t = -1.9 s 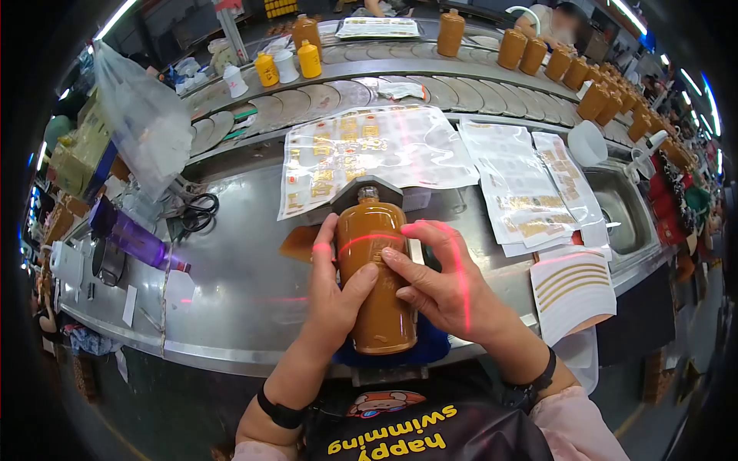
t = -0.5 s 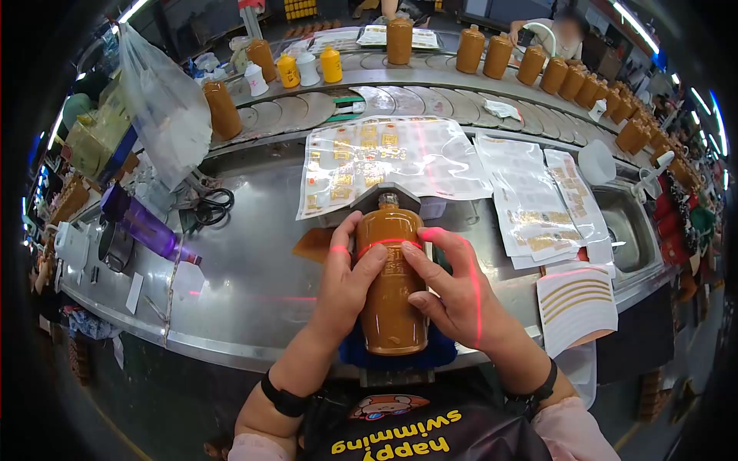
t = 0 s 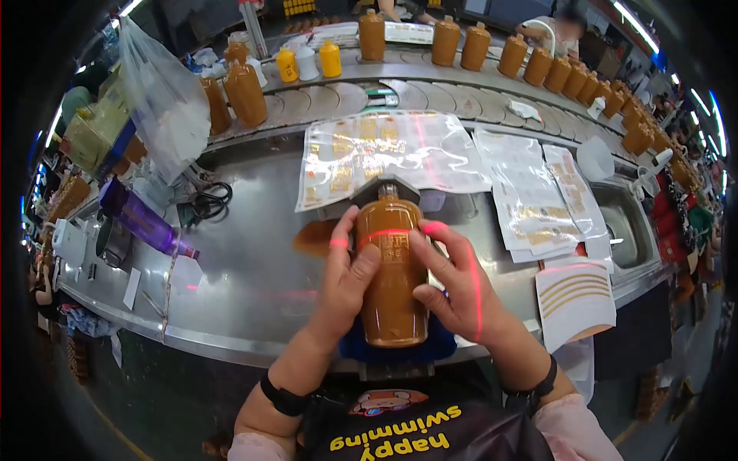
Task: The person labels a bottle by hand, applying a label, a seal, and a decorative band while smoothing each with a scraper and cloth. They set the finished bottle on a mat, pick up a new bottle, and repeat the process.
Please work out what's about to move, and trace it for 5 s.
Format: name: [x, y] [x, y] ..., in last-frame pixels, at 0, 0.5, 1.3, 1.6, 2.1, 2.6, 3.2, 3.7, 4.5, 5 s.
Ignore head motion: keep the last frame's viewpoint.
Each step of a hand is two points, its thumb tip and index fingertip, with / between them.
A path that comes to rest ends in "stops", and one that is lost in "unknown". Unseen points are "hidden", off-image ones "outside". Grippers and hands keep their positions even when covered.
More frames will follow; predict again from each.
brown ceramic bottle: [392, 271] [395, 273] [397, 276] [393, 273] [396, 277] [397, 271] [265, 372] [218, 436] hidden hidden
brown ceramic bottle: hidden hidden hidden hidden hidden hidden hidden hidden [602, 179] [372, 325]
green scraper: hidden hidden [414, 235] [407, 302] [430, 258] [454, 162] hidden hidden hidden hidden
left hand: [373, 247]/[359, 212] [389, 260]/[360, 210] [392, 258]/[360, 214] [357, 263]/[347, 222] [381, 241]/[380, 198] [371, 191]/[397, 201] [228, 400]/[215, 370] [209, 438]/[205, 440] [224, 431]/[220, 434] [351, 376]/[311, 335]
right hand: [414, 291]/[412, 238] [417, 295]/[408, 251] [414, 244]/[404, 212] [409, 309]/[404, 298] [425, 273]/[423, 249] [458, 174]/[452, 154] [470, 50]/[479, 55] [559, 54]/[565, 56] [628, 123]/[627, 112] [432, 222]/[421, 220]

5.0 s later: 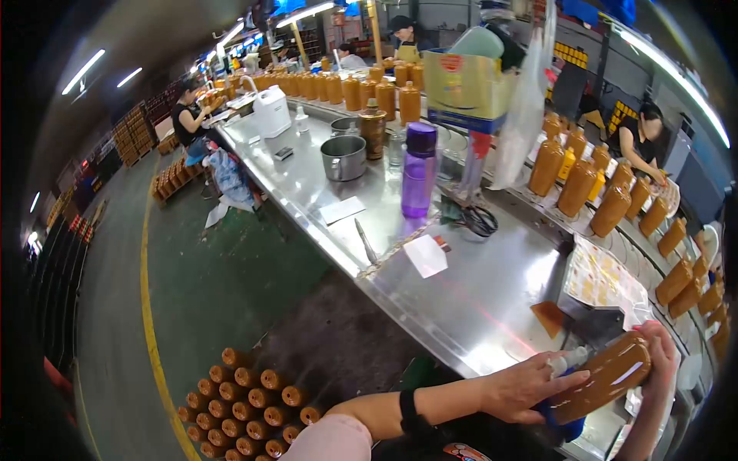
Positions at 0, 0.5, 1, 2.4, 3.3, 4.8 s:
brown ceramic bottle: [600, 378] [592, 374] [597, 369] [599, 360] [592, 364] [602, 364]
left hand: [545, 410]/[585, 365] [567, 419]/[594, 362] [574, 413]/[599, 351] [573, 404]/[603, 349] [566, 410]/[591, 347] [608, 367]/[600, 323]
right hand: [654, 339]/[645, 337] [621, 346]/[606, 340] [625, 334]/[608, 330] [639, 314]/[640, 313] [667, 366]/[668, 366] [623, 333]/[626, 334]

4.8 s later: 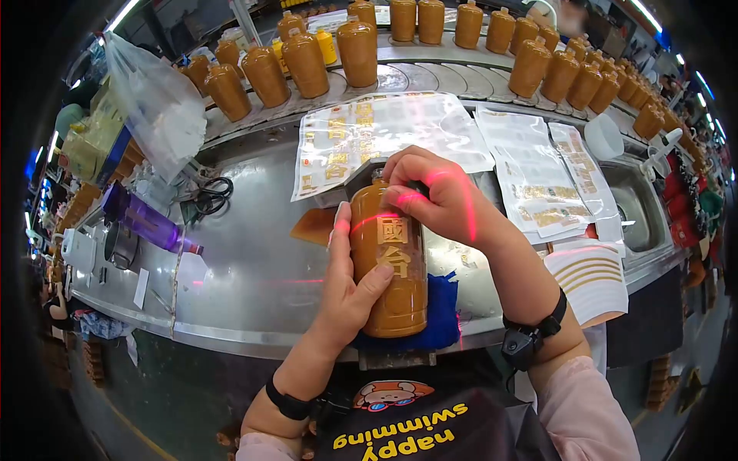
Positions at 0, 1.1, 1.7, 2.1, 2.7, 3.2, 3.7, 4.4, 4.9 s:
green scraper: hidden [413, 189] [412, 190] [412, 191] [434, 245] [433, 248] [433, 252] hidden hidden
left hand: [390, 265]/[352, 208] [384, 262]/[351, 205] [385, 264]/[348, 206] [385, 264]/[350, 205] [375, 255]/[350, 206] [374, 231]/[355, 198] [374, 208]/[357, 187] [366, 179]/[373, 159] [374, 189]/[370, 176]
right hand: [391, 198]/[402, 193] [386, 198]/[401, 192] [384, 199]/[401, 193] [384, 198]/[399, 190] [407, 255]/[423, 196] [397, 265]/[423, 196] [398, 265]/[422, 198] [398, 265]/[423, 197] [399, 260]/[400, 206]

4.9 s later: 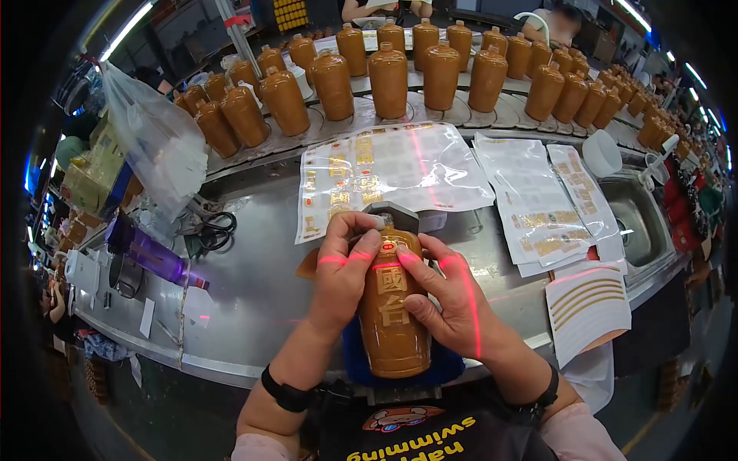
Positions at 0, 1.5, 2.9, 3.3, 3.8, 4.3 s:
green scraper: hidden [389, 222] [502, 327] hidden hidden hidden
left hand: [377, 238]/[372, 223] [349, 297]/[333, 256] [393, 304]/[399, 266] [359, 343]/[365, 299] [357, 348]/[350, 298] [375, 347]/[375, 311]
right hand: [403, 306]/[403, 254] [407, 227]/[402, 216] [500, 335]/[499, 313] [575, 218]/[575, 210] [535, 160]/[546, 157] [547, 155]/[553, 151]

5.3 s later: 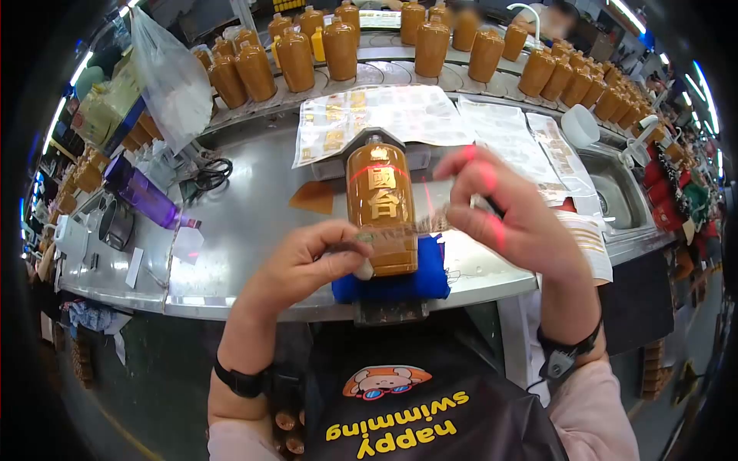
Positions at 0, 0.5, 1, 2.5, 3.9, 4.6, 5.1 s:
green scraper: [492, 205] [476, 231] [474, 230] [429, 223] [431, 229] [415, 269] [426, 251]
decorative band decal with green seal: [398, 230] [400, 240] [399, 237] [386, 238] [387, 240] [382, 236] [382, 236]
left hand: [358, 256]/[367, 253] [358, 237]/[353, 247] [358, 231]/[351, 242] [362, 234]/[339, 199] [370, 247]/[345, 202] [376, 280]/[347, 208] [376, 256]/[345, 201]
right hand: [450, 218]/[466, 210] [452, 233]/[460, 233] [451, 230]/[456, 235] [410, 235]/[412, 191] [414, 244]/[422, 196] [411, 283]/[404, 262] [420, 241]/[423, 234]

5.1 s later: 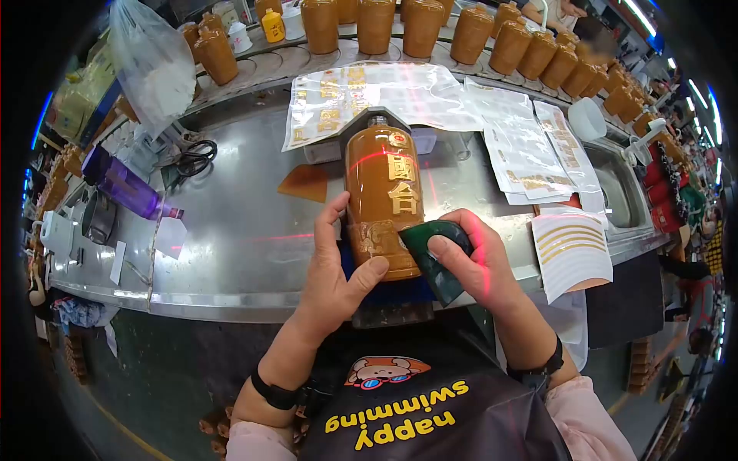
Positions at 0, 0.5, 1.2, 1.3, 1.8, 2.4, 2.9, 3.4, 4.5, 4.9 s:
green scraper: [436, 254] [441, 254] [440, 256] [451, 251] [477, 210] [406, 227] [436, 239] [421, 258] [412, 205] [425, 265]
left hand: [382, 262]/[344, 194] [403, 295]/[371, 216] [393, 284]/[351, 214] [392, 281]/[340, 213] [400, 279]/[348, 210] [403, 277]/[354, 206] [400, 270]/[422, 229] [395, 276]/[346, 206] [398, 281]/[340, 205] [393, 279]/[335, 206]
right hand: [430, 244]/[432, 233] [435, 242]/[438, 235] [438, 245]/[440, 237] [450, 239]/[449, 231] [461, 242]/[443, 219] [414, 221]/[415, 184] [441, 226]/[441, 220] [423, 250]/[424, 225] [424, 210]/[427, 203] [419, 289]/[408, 265]

